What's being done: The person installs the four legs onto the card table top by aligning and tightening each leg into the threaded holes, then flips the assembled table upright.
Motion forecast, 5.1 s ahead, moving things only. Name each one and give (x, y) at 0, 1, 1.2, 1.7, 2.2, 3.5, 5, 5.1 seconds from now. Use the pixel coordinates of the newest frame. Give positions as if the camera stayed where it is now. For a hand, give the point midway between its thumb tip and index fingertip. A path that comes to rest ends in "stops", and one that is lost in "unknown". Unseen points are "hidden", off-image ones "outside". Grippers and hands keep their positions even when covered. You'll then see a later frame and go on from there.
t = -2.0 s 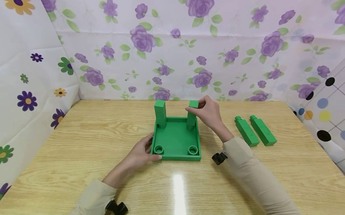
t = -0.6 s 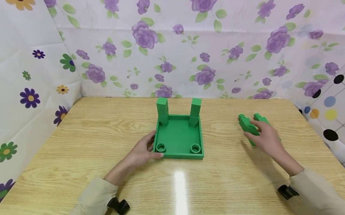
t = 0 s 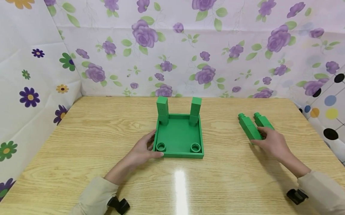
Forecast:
green table leg: (250, 128) (239, 124) (235, 122) (216, 115) (202, 117) (159, 136) stops
right hand: (249, 134) (244, 128) (242, 125) (225, 116) (207, 108) (152, 127) stops

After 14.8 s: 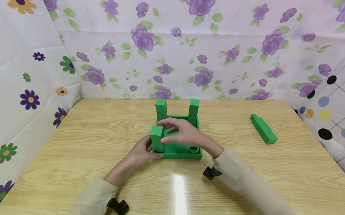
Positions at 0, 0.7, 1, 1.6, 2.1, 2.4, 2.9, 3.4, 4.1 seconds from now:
green table leg: (264, 130) (264, 130) (264, 130) (264, 130) (263, 129) (264, 128) (258, 126) (243, 126) (229, 132)
right hand: (158, 131) (218, 118) (246, 119) (261, 128) (262, 134) (265, 133) (262, 129) (251, 125) (234, 118)

